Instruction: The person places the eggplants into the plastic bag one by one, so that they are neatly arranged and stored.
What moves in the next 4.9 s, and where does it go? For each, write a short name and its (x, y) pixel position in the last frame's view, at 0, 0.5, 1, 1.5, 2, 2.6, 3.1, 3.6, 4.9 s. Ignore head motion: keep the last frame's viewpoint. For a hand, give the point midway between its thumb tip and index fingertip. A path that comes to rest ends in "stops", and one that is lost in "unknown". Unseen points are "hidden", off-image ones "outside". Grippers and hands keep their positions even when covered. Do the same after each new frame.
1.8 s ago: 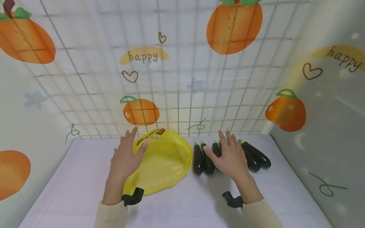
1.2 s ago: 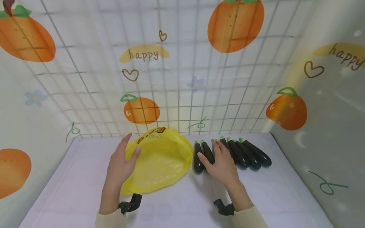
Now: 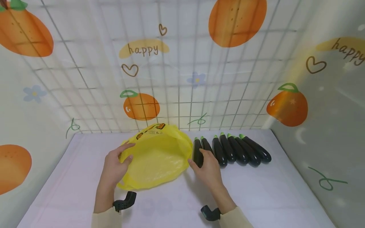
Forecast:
dark purple eggplant: (198, 153) (197, 153) (198, 153) (198, 153) (198, 152) (202, 148) (204, 141) (199, 138) (167, 152)
right hand: (206, 153) (206, 156) (208, 157) (208, 157) (211, 157) (216, 152) (219, 147) (215, 146) (186, 160)

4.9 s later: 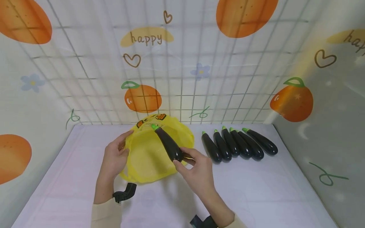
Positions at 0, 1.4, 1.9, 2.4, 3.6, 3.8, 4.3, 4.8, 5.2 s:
dark purple eggplant: (169, 145) (146, 151) (142, 154) (139, 157) (137, 160) stops
right hand: (188, 154) (164, 156) (159, 158) (156, 160) (153, 163) (155, 162) (167, 153) (191, 140) (210, 135)

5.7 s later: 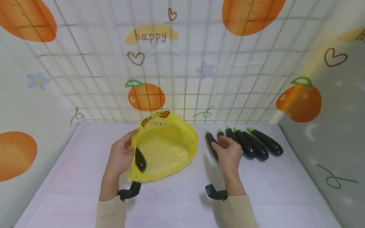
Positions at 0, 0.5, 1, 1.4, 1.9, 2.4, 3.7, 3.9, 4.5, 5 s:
dark purple eggplant: (212, 144) (212, 144) (210, 144) (208, 144) (207, 144) (207, 143) (211, 132) (209, 131) (202, 130) (190, 131)
right hand: (226, 139) (228, 142) (226, 143) (222, 144) (220, 146) (220, 146) (224, 135) (223, 135) (217, 134) (206, 135)

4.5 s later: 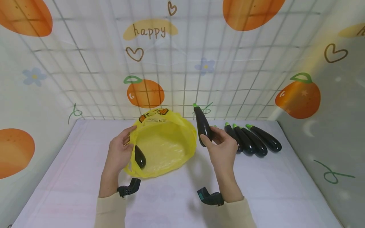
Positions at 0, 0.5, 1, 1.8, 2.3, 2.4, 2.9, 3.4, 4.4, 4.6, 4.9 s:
dark purple eggplant: (203, 126) (192, 127) (180, 131) (168, 136) (163, 140) (162, 141) (154, 145) (150, 147) (146, 148) stops
right hand: (217, 130) (206, 132) (195, 136) (184, 141) (179, 144) (178, 145) (171, 146) (166, 148) (163, 148) stops

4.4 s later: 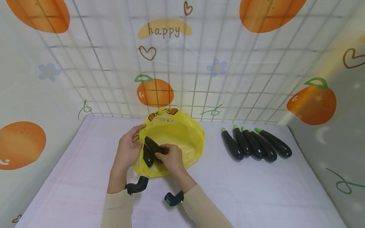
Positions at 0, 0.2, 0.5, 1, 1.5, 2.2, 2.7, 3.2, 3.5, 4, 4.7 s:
right hand: (170, 148) (170, 148) (169, 148) (171, 148) (177, 143) (198, 136) (221, 131) (238, 135) (245, 138) (247, 141) (240, 142)

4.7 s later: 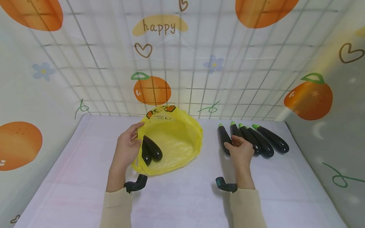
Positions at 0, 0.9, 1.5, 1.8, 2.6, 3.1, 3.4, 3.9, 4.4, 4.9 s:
dark purple eggplant: (225, 139) (225, 139) (224, 135) (226, 133) (229, 125) (227, 122) (223, 121) (212, 120) (196, 122) (182, 127)
right hand: (238, 138) (236, 141) (236, 138) (238, 136) (241, 128) (239, 125) (235, 124) (225, 124) (210, 128) (197, 133)

